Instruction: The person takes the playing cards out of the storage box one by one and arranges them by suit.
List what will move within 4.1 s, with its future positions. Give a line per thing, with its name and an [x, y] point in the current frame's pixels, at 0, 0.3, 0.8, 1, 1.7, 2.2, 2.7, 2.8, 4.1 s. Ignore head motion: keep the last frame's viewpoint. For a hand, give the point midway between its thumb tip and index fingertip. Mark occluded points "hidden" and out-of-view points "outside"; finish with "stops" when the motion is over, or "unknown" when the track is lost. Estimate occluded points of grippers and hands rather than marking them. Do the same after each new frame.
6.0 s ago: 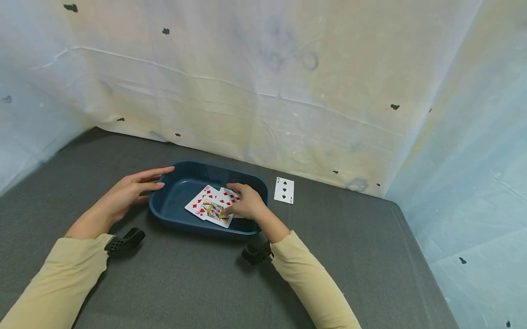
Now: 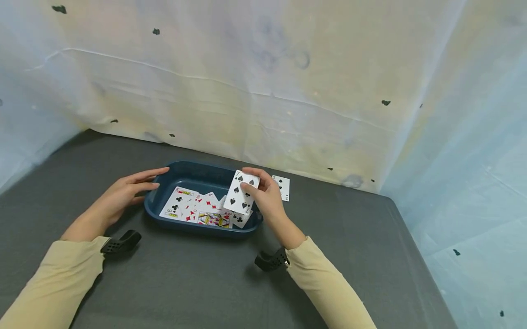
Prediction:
eight of spades: [241, 193] [265, 197] [281, 207] [280, 212] stops
queen of hearts: [214, 219] [214, 219] [214, 219] [214, 219] [214, 219] [214, 219] [214, 219] [214, 219] [226, 200]
right hand: [239, 178] [260, 183] [277, 194] [275, 201] [275, 207] [266, 188] [234, 176] [229, 177] [223, 198]

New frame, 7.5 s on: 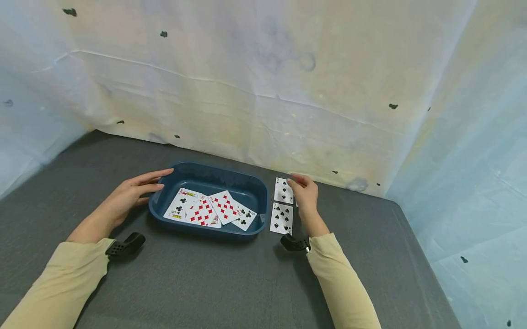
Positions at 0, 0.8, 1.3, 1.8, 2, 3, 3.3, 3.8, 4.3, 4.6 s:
jack of hearts: hidden hidden hidden [219, 213] [219, 213] [213, 218] [207, 219] [228, 191] [244, 182] [254, 191]
ten of diamonds: [202, 211] [202, 211] [202, 211] [202, 211] [202, 211] [204, 208] [192, 210] [186, 210] stops
nine of diamonds: [225, 207] [225, 207] [221, 205] [226, 200] [227, 199] hidden hidden [230, 222] stops
right hand: [287, 178] [226, 176] [209, 204] [220, 204] [228, 203] [212, 210] [208, 213] [228, 192] [253, 179] [261, 182]

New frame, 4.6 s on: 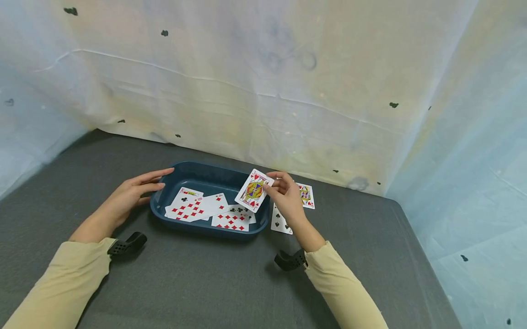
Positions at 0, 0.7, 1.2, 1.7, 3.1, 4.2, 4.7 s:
jack of hearts: [254, 190] [290, 204] [303, 214] [308, 222] stops
right hand: [262, 181] [294, 191] [306, 202] [308, 212] [285, 202] [240, 191] [212, 190]

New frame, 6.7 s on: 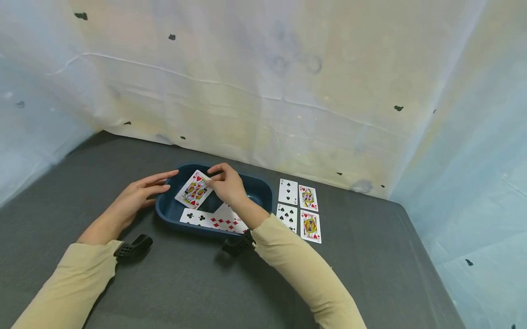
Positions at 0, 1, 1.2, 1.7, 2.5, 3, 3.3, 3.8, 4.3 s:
king of hearts: [194, 189] [236, 199] [247, 202] [274, 210] [308, 240] [313, 258] [313, 261] stops
right hand: [202, 178] [232, 186] [243, 188] [271, 198] [304, 228] [309, 246] [308, 250] [309, 251] [306, 235]

